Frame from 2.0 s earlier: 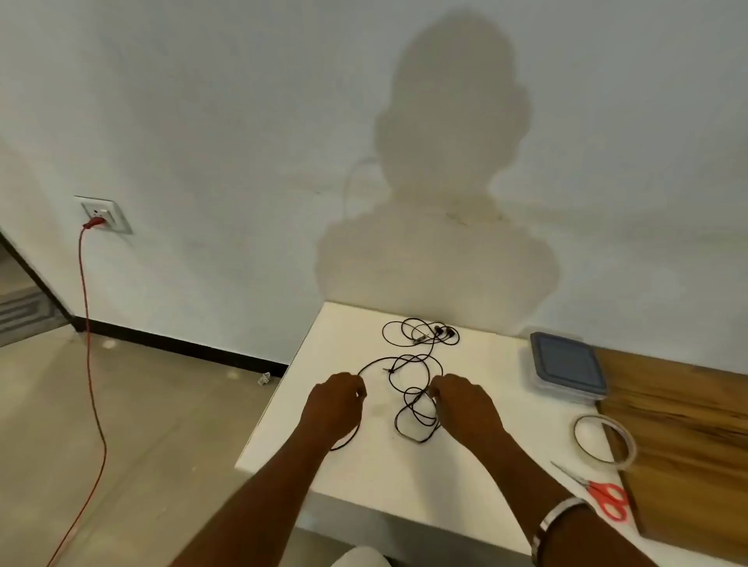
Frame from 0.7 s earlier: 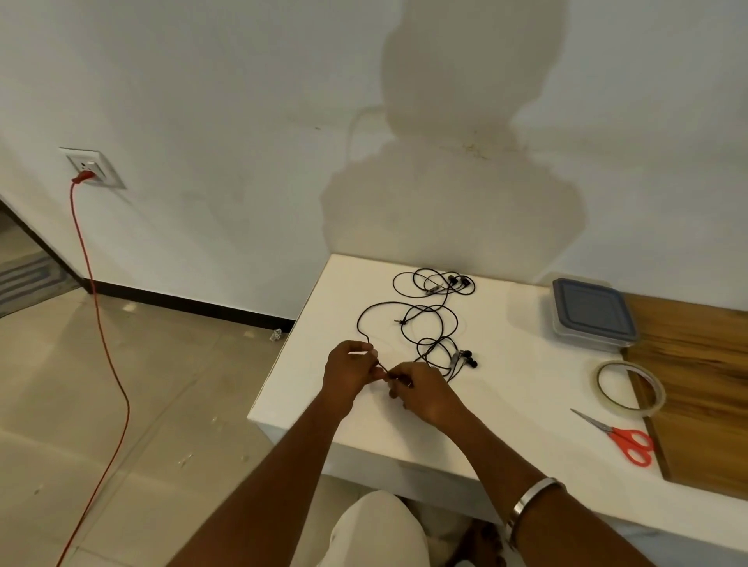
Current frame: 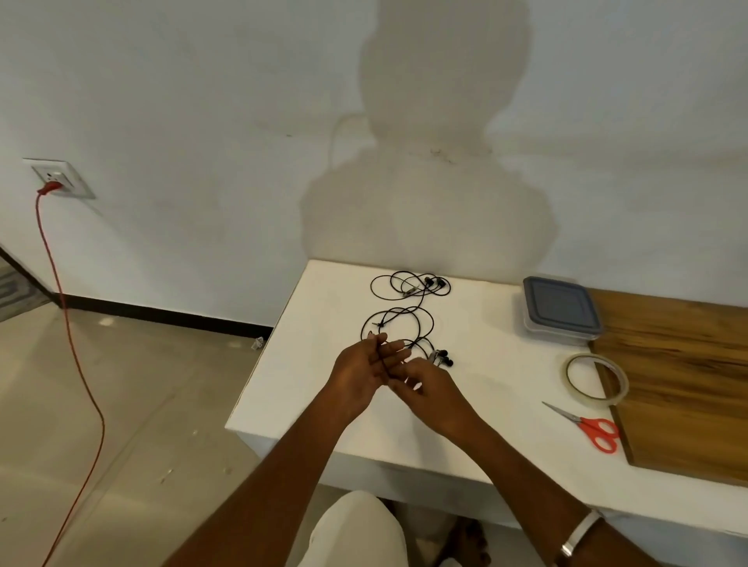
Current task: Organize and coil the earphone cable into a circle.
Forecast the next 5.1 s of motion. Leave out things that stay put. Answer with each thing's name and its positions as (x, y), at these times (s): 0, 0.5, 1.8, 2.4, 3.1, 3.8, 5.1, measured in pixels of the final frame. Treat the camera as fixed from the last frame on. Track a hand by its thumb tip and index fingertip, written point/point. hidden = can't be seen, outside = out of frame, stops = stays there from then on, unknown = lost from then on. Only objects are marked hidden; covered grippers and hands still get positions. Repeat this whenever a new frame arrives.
black wired earphones: (403, 302) (413, 300) (427, 306) (437, 300) (455, 313) (462, 322) (486, 316)
left hand: (374, 339)/(389, 341) (391, 321)/(407, 323) (454, 327)/(448, 343) (440, 305)/(437, 327) (450, 309)/(446, 327) (454, 316)/(447, 338) (450, 290)/(442, 314)
right hand: (390, 378)/(386, 378) (423, 377)/(420, 367) (455, 344)/(450, 319) (504, 307)/(500, 311) (498, 313)/(485, 307) (491, 320)/(471, 312) (548, 308)/(536, 298)

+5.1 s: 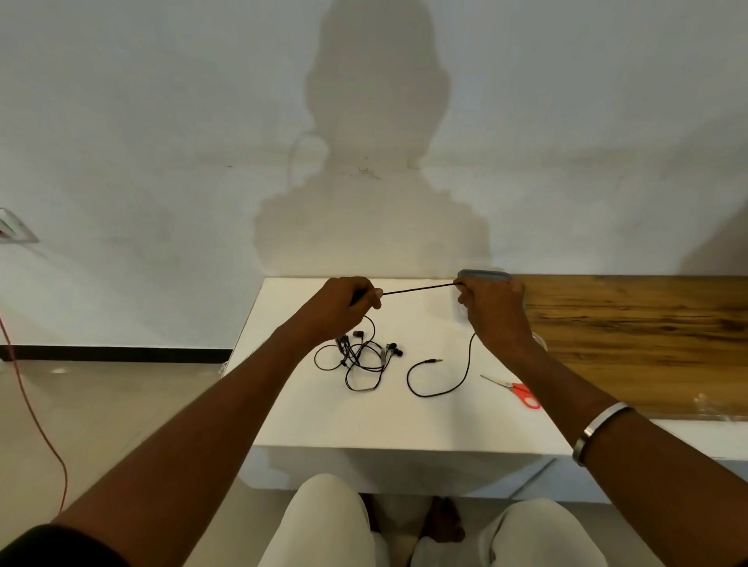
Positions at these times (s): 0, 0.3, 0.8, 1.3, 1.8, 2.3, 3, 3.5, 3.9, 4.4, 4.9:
black wired earphones: (415, 304) (401, 319) (413, 295) (400, 315) (422, 305) (413, 340) (426, 324) (405, 333) (431, 344) (432, 343) (414, 355)
left hand: (379, 286)/(376, 307) (396, 282)/(391, 301) (367, 280)/(363, 299) (391, 290)/(385, 308) (385, 296)/(382, 311) (394, 293)/(390, 308) (370, 302)/(375, 315) (385, 284)/(388, 295) (363, 282)/(369, 297) (371, 290)/(378, 309) (399, 322)/(409, 326)
right hand: (466, 291)/(457, 285) (398, 302)/(393, 285) (472, 285)/(469, 293) (394, 306)/(385, 303) (456, 297)/(449, 293) (389, 306)/(387, 294) (462, 281)/(455, 289) (389, 313)/(391, 280) (425, 279)/(420, 288) (447, 285)/(442, 292) (420, 316)/(413, 324)

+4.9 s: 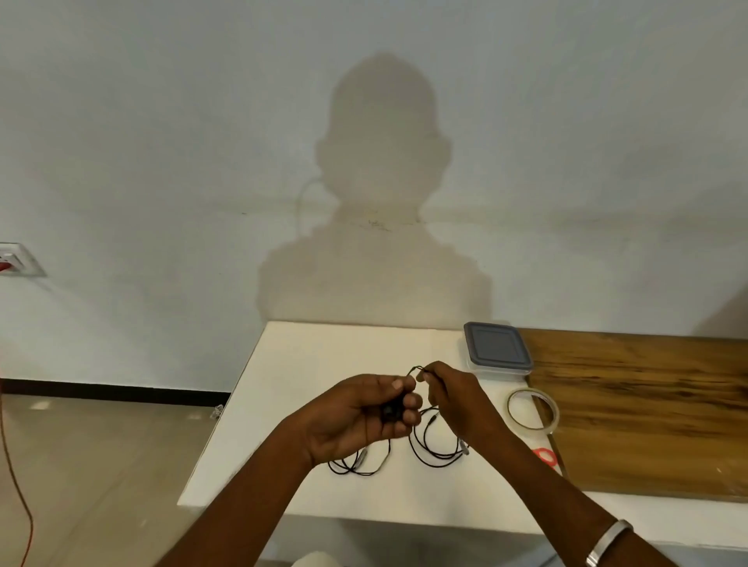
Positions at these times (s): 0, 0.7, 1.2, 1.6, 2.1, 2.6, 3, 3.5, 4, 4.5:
black wired earphones: (421, 419) (383, 394) (412, 413) (399, 386) (378, 395) (395, 410) (388, 367) (385, 393) (393, 388) (377, 374)
left hand: (407, 385)/(418, 390) (378, 357)/(395, 359) (392, 386)/(408, 404) (392, 353)/(412, 355) (379, 361)/(396, 363) (385, 385)/(405, 405) (382, 340)/(407, 340) (371, 362)/(405, 387) (391, 364)/(415, 370) (376, 358)/(397, 361)
right hand: (427, 373)/(420, 382) (389, 410)/(382, 423) (409, 367)/(409, 373) (411, 388)/(402, 404) (387, 416)/(381, 425) (408, 366)/(403, 373) (392, 394)/(384, 413) (400, 373)/(397, 384) (411, 382)/(408, 400) (386, 409)/(379, 421)

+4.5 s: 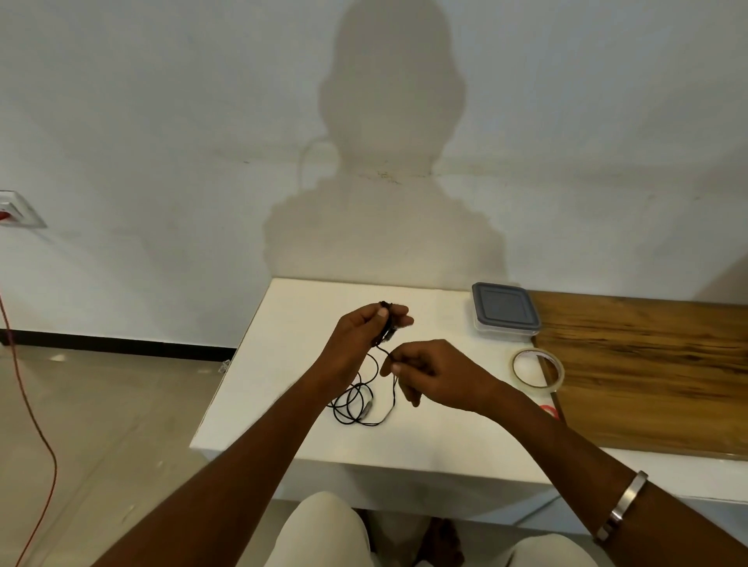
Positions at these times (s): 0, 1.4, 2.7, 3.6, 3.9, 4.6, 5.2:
black wired earphones: (386, 327) (395, 349) (393, 355) (391, 347) (402, 369) (419, 391) (429, 392)
left hand: (385, 312)/(406, 315) (395, 334)/(414, 358) (396, 335)/(396, 367) (385, 329)/(390, 357) (383, 357)/(400, 366) (421, 375)/(428, 362) (431, 380)/(443, 381)
right hand: (394, 362)/(387, 373) (419, 320)/(414, 328) (415, 338)/(407, 345) (411, 340)/(397, 341) (415, 353)/(403, 359) (464, 375)/(459, 366) (542, 391)/(538, 380)

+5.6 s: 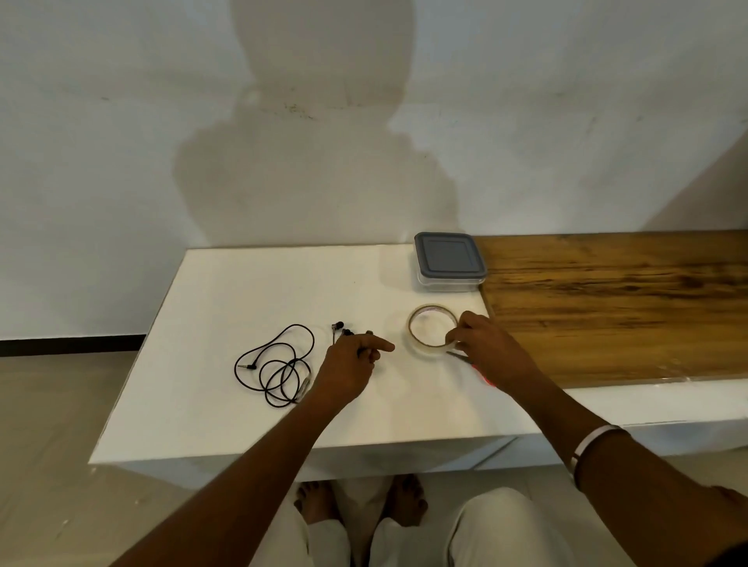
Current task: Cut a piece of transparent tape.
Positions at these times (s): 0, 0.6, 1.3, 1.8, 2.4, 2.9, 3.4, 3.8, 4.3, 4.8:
black wired earphones: (360, 344) (374, 340) (368, 296) (373, 297) (372, 300) (375, 306) stops
roll of transparent tape: (432, 330) (399, 344) (399, 341) (398, 335) (397, 335) (397, 343) (390, 361) (390, 370) (385, 373) (380, 377)
left hand: (363, 352)/(389, 349) (403, 366)/(398, 349) (398, 318)/(382, 297) (376, 319)/(391, 300) (381, 318)/(394, 294) (424, 363)/(410, 339) (424, 382)/(410, 334) (418, 388)/(402, 350) (416, 383)/(391, 349) (415, 385)/(389, 350)
right hand: (454, 351)/(444, 340) (423, 354)/(419, 335) (424, 353)/(421, 338) (430, 340)/(420, 330) (429, 341)/(417, 324) (424, 343)/(421, 340) (417, 355)/(414, 351) (414, 356)/(413, 353) (415, 360)/(413, 356) (420, 361)/(419, 357)

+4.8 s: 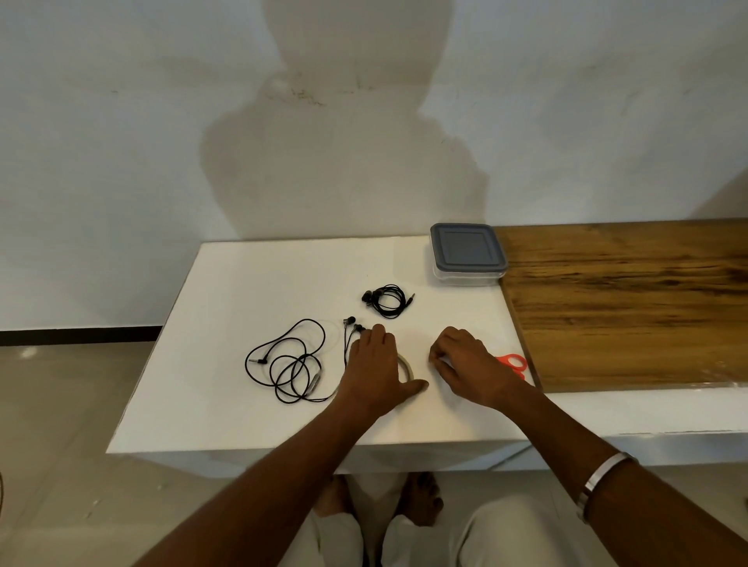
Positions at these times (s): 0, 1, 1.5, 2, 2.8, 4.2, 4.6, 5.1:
roll of transparent tape: (389, 376) (389, 388) (387, 389) (387, 388) (385, 386) (379, 376) stops
red-handled scissors: (508, 365) (508, 365) (508, 365) (508, 365) (501, 367) (498, 367) (463, 365) (411, 388)
left hand: (428, 383)/(401, 347) (428, 388)/(416, 352) (426, 399)/(431, 359) (428, 399)/(432, 353) (420, 397)/(422, 341) (413, 374)/(414, 325) (410, 371)/(410, 323) (406, 369)/(407, 322)
right hand: (433, 359)/(432, 354) (436, 356)/(434, 351) (432, 351)/(430, 347) (435, 352)/(430, 343) (504, 374)/(509, 356) (497, 367)/(516, 364) (466, 374)/(475, 363) (454, 359)/(450, 355)

